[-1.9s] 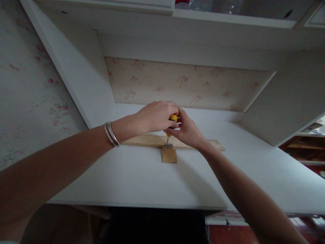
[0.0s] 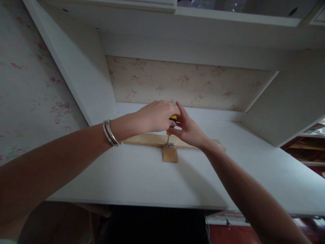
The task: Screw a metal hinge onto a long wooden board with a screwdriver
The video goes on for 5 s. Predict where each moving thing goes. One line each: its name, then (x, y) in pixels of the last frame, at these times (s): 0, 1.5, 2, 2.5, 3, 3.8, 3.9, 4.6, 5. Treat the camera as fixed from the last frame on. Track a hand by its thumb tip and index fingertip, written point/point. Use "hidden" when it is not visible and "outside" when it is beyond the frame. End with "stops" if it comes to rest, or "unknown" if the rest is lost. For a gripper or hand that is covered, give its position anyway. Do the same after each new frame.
yellow and black screwdriver: (169, 131) (170, 130) (171, 131) (171, 131) (171, 131) (175, 125) (176, 125) (187, 131) (184, 132)
left hand: (175, 123)/(177, 122) (178, 121)/(178, 119) (178, 120)/(178, 120) (177, 122)/(179, 121) (177, 122)/(178, 120) (161, 139)/(163, 139) (162, 143)/(165, 143) (165, 144)/(165, 147) (166, 139)/(163, 141)

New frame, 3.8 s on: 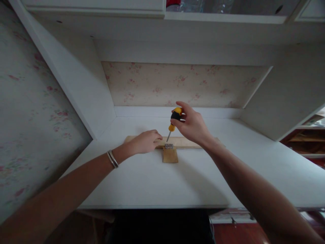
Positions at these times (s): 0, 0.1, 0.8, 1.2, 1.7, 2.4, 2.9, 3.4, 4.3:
yellow and black screwdriver: (173, 125) (173, 126) (185, 131) (182, 132) (174, 133) (175, 134) (174, 133) (174, 133) (174, 130)
left hand: (160, 140)/(162, 140) (162, 144)/(164, 144) (164, 145)/(165, 148) (166, 140)/(163, 142) (127, 130)/(127, 129) (122, 131)/(123, 129) (160, 157)/(161, 158) (167, 148)/(166, 153) (166, 148)/(165, 153)
right hand: (173, 120)/(175, 103) (175, 119)/(176, 102) (186, 125)/(189, 114) (184, 127)/(185, 116) (171, 128)/(179, 123) (172, 131)/(176, 125) (167, 128)/(177, 123) (173, 126)/(177, 121) (169, 122)/(179, 121)

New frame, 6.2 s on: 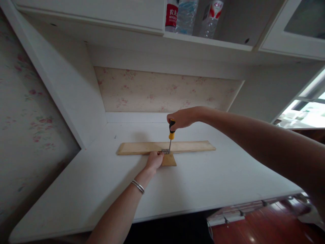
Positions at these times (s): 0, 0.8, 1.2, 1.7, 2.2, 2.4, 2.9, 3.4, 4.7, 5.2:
right hand: (171, 131)/(172, 126) (168, 131)/(171, 126) (167, 130)/(173, 125) (166, 127)/(173, 124) (169, 130)/(169, 125) (164, 125)/(171, 122) (169, 128)/(169, 123) (167, 125)/(172, 121) (171, 125)/(173, 122) (169, 128)/(171, 123)

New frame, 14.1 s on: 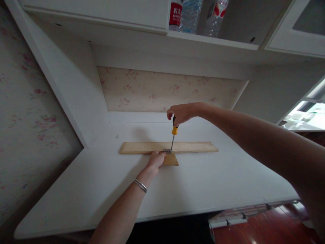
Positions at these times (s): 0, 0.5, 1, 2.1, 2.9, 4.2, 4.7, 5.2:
yellow and black screwdriver: (175, 131) (175, 131) (175, 130) (195, 141) (183, 164) (205, 158) stops
right hand: (174, 126)/(170, 121) (171, 124)/(174, 122) (173, 123)/(171, 120) (184, 127)/(187, 126) (172, 152)/(179, 149) (196, 139)/(204, 142) (195, 141)/(203, 144) (195, 142)/(203, 145)

